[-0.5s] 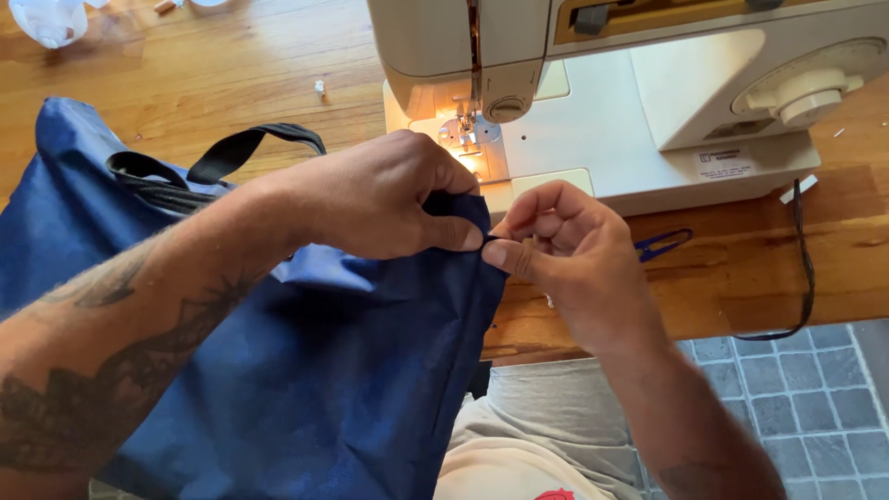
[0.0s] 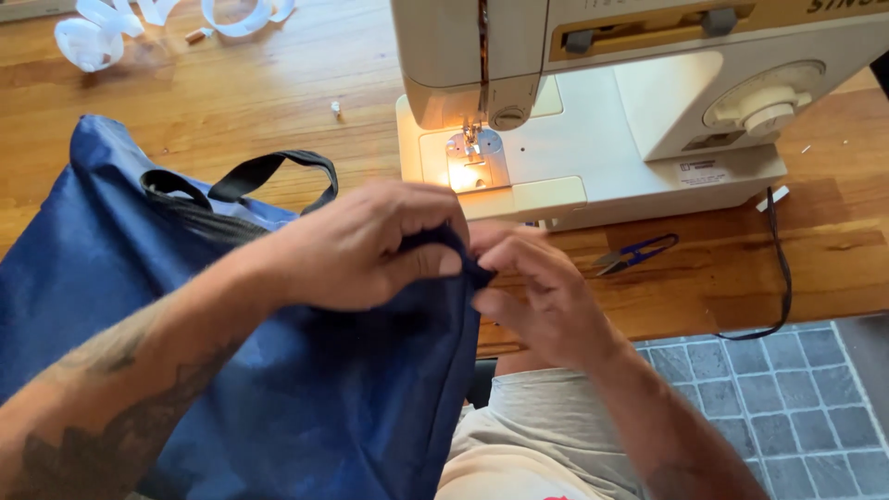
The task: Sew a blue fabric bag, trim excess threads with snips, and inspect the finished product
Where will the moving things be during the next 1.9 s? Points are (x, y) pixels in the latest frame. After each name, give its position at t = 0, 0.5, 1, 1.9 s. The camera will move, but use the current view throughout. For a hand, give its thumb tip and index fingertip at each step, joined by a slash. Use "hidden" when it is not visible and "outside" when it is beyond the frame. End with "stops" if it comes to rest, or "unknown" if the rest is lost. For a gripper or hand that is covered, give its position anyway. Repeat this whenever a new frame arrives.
blue fabric bag with black handles: (257, 340) (239, 345) (313, 310) (66, 401)
left hand: (463, 257)/(460, 251) (405, 275)/(398, 275) (412, 271)/(405, 258) (298, 346)/(334, 337)
right hand: (474, 294)/(479, 278) (435, 299)/(449, 297) (439, 290)/(499, 293) (275, 247)/(240, 192)

